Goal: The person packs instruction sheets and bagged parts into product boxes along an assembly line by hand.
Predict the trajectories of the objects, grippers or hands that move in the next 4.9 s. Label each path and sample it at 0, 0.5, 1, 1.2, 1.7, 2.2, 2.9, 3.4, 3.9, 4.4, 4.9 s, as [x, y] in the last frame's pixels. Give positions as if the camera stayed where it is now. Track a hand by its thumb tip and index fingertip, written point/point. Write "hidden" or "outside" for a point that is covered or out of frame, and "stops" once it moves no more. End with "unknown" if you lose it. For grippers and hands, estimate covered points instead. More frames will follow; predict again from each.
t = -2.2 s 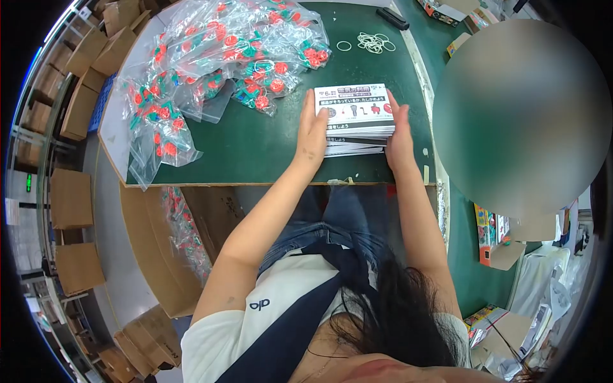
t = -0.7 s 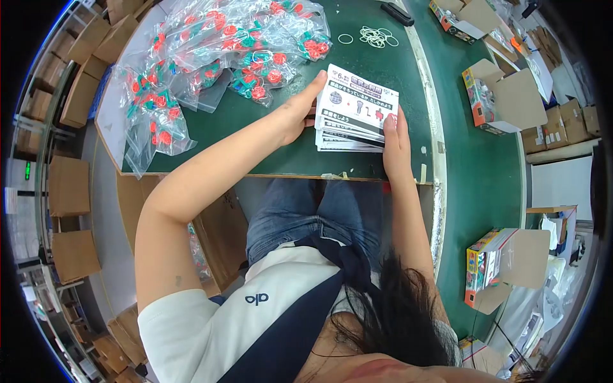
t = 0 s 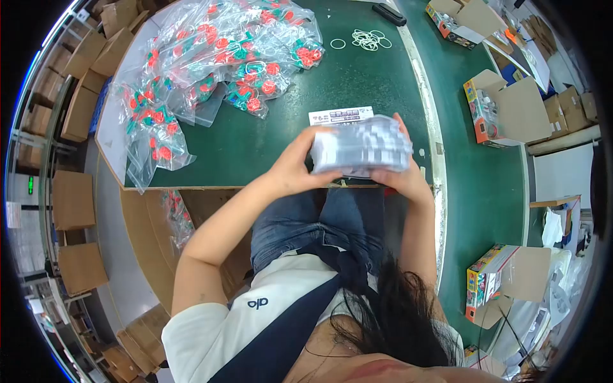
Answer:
stack of instruction sheets: [361, 146] [356, 152] [355, 149] [354, 146] [351, 138] [338, 143] [349, 124] [343, 102] [335, 77] stops
folded instruction sheet: hidden hidden hidden hidden hidden hidden [354, 114] [328, 88] [350, 88] [350, 83] [373, 101]
clear bag of red and green parts: hidden hidden hidden hidden hidden hidden hidden hidden [162, 99] [200, 52] [237, 17]
left hand: [335, 169]/[329, 123] [317, 131]/[311, 95] [330, 127]/[328, 116] [328, 127]/[330, 113] [341, 167]/[318, 106] [338, 167]/[318, 118] [343, 120]/[333, 102] [315, 102]/[287, 78] [174, 97]/[161, 79] [177, 36]/[175, 32] [211, 4]/outside
right hand: [373, 169]/[391, 120] [367, 178]/[378, 131] [366, 171]/[386, 121] [365, 168]/[390, 117] [363, 175]/[391, 103] [350, 166]/[393, 89] [375, 121]/[389, 99] [359, 109]/[366, 75] [371, 94]/[382, 91] [377, 89]/[390, 91] [404, 86]/[407, 80]

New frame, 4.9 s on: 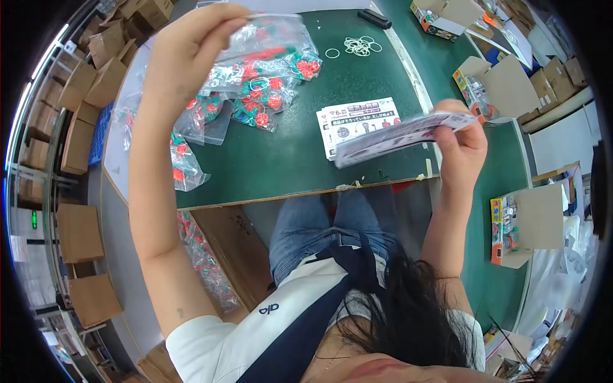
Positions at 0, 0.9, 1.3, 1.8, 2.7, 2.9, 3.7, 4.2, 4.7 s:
folded instruction sheet: [402, 138] [512, 180] [534, 226] [515, 227] hidden hidden [516, 201] [516, 201] hidden
clear bag of red and green parts: [261, 43] [500, 161] [526, 224] [508, 231] hidden hidden hidden hidden hidden
folded instruction sheet: [358, 123] [358, 123] [358, 123] [358, 123] [348, 90] [354, 85] [389, 95] [400, 106] [536, 145]
clear bag of red and green parts: hidden hidden hidden hidden [194, 93] [200, 72] [396, 63] [385, 92] [510, 138]
left hand: [233, 26]/[239, 15] [482, 124]/[484, 120] [469, 165]/[479, 164] [453, 213]/[466, 201] [192, 91]/[188, 86] [198, 68]/[191, 70] [360, 56]/[363, 54] [375, 106]/[373, 79] [390, 174]/[412, 161]
right hand: [428, 120]/[431, 113] [501, 192]/[515, 165] [535, 231]/[539, 228] [522, 219]/[533, 215] [366, 84]/[390, 86] [372, 84]/[392, 83] [406, 101]/[424, 77] [415, 116]/[398, 82] [529, 151]/[528, 138]

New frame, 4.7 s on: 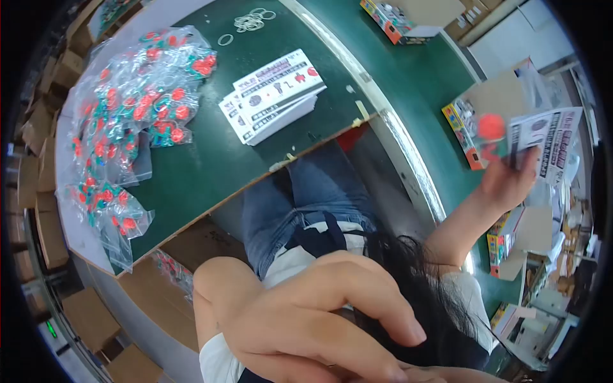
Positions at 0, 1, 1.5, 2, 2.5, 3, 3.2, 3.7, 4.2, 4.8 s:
folded instruction sheet: [544, 144] [508, 211] stops
clear bag of red and green parts: [508, 132] [504, 214] stops
folded instruction sheet: [278, 89] [278, 89] [254, 93] [246, 81] [263, 55] [281, 89] [281, 96] [218, 150] [238, 131] [289, 117]
clear bag of red and green parts: hidden hidden [119, 227] [119, 227] [119, 227] [121, 222] [125, 211] [157, 105] [228, 103] [278, 97]
left hand: outside/[383, 361] [208, 268]/[223, 260] [216, 246]/[217, 249] [133, 252]/[127, 243] [103, 197]/[101, 191] [131, 226]/[126, 210] [125, 200]/[126, 190] [122, 119]/[125, 97] [180, 118]/[195, 101] [243, 121]/[236, 93]
right hand: [535, 151]/[531, 130] [499, 117]/[519, 112] [294, 68]/[314, 69] [297, 55]/[299, 51] [337, 42]/[337, 36] [351, 73]/[348, 60] [353, 79]/[350, 64] [273, 88]/[257, 71] [269, 99]/[266, 83] [332, 125]/[322, 112]

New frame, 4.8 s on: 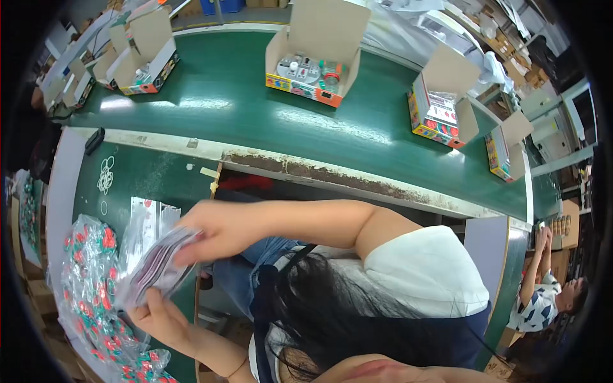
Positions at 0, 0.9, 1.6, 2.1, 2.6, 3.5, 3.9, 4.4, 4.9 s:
folded instruction sheet: [161, 265] [305, 60] [316, 72] [335, 74] hidden hidden hidden hidden [327, 84]
clear bag of red and green parts: [144, 257] [305, 74] [314, 83] [329, 86] hidden hidden hidden hidden hidden
folded instruction sheet: [148, 220] [148, 220] [148, 220] [148, 220] [148, 220] [120, 198] [148, 255] [115, 291] [112, 247]
clear bag of red and green parts: hidden hidden hidden hidden [138, 371] [135, 368] [103, 351] [79, 297] [81, 250]
left hand: [144, 290]/[125, 272] [174, 261]/[177, 249] [181, 283]/[183, 270] [184, 269]/[185, 257] [226, 263]/[214, 253] [148, 356]/[141, 353] [85, 352]/[79, 347] [80, 280]/[77, 267] [119, 262]/[113, 255]
right hand: [182, 255]/[171, 245] [314, 65]/[319, 47] [317, 81]/[313, 68] [328, 82]/[327, 69] [134, 194]/[142, 181] [134, 167]/[133, 166] [138, 208]/[132, 205] [110, 251]/[107, 240] [114, 226]/[105, 211]

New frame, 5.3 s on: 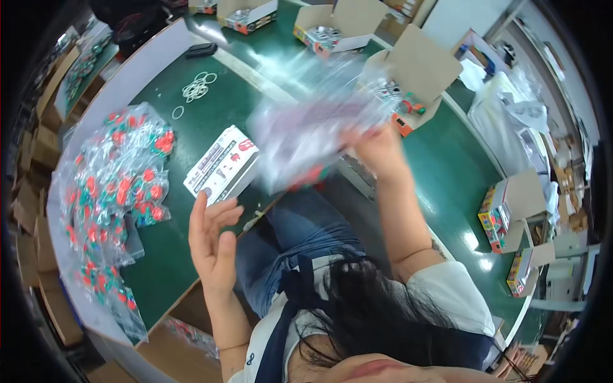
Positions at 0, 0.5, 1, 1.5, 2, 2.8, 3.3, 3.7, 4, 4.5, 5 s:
folded instruction sheet: [311, 134] [410, 87] [399, 95] hidden hidden [441, 142] stops
clear bag of red and green parts: [311, 115] [405, 99] [398, 110] hidden hidden hidden [429, 144] [429, 144] [429, 144] [429, 144] hidden
folded instruction sheet: [219, 164] [219, 164] [219, 164] [209, 174] [220, 146] [192, 268] [207, 194] [344, 41] [401, 50] [381, 71] [404, 104]
clear bag of red and green parts: hidden hidden [125, 310] [125, 310] [130, 310] [158, 234] [200, 190] [327, 64] [388, 58] [376, 81] [340, 92]
left hand: [228, 228]/[204, 194] [236, 226]/[225, 196] [254, 223]/[247, 196] [199, 282]/[197, 270] [140, 336]/[145, 341] [108, 269]/[107, 260] [194, 213]/[181, 193] [196, 204]/[165, 176] [191, 203]/[168, 181] [203, 198]/[184, 176] [239, 188]/[238, 169]
right hand: [343, 132]/[341, 113] [415, 91]/[419, 85] [402, 103]/[406, 92] [227, 155]/[245, 144] [241, 133]/[248, 131] [190, 231]/[175, 208] [223, 189]/[206, 164] [351, 65]/[346, 54] [404, 59]/[406, 56] [393, 73]/[416, 64] [273, 83]/[276, 84]

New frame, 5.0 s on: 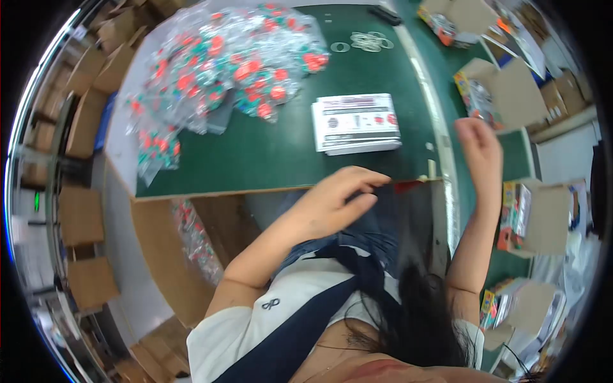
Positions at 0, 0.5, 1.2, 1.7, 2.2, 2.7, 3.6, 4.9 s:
folded instruction sheet: [358, 119] [352, 116] [368, 108] [323, 131] [339, 123] [343, 116] [498, 142] hidden
clear bag of red and green parts: [156, 153] [156, 153] [133, 121] [317, 104] [331, 104] [338, 110] [489, 148] hidden
folded instruction sheet: hidden hidden hidden hidden hidden [356, 90] [356, 90] [358, 74]
left hand: [369, 199]/[383, 179] [185, 178]/[185, 169] [133, 122]/[135, 118] [257, 102]/[288, 94] [323, 116]/[329, 105] [322, 111]/[329, 98] [347, 121]/[351, 105] [165, 141]/[159, 136]
right hand: [468, 129]/[468, 130] [376, 115]/[398, 122] [394, 108]/[393, 111] [361, 116]/[360, 98] [370, 110]/[380, 102] [381, 123]/[374, 108] [501, 153]/[512, 149] [379, 83]/[379, 82]

